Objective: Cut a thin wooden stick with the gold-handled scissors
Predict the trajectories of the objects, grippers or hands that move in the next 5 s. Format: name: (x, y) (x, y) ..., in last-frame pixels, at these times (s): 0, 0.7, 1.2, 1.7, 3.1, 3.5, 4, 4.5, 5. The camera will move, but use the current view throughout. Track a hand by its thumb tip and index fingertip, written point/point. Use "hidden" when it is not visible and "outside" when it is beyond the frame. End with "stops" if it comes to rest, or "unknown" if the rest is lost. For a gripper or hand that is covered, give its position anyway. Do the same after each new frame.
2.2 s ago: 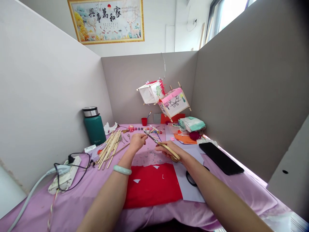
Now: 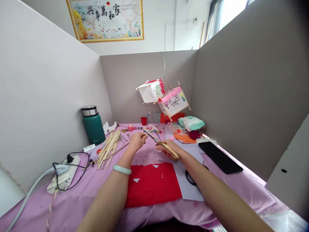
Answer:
left hand: (147, 136)/(147, 140) (147, 134)/(147, 133) (147, 132)/(147, 131) (148, 132)/(148, 131) (150, 132)/(149, 132) (150, 132)/(149, 132) (150, 131)/(149, 133) (150, 132)/(148, 133) (148, 133)/(149, 137)
right hand: (156, 147)/(157, 149) (161, 140)/(159, 145) (161, 141)/(158, 145) (159, 142)/(160, 149) (158, 142)/(158, 147) (159, 140)/(158, 145) (157, 141)/(159, 147) (158, 147)/(156, 144) (157, 149)/(155, 145)

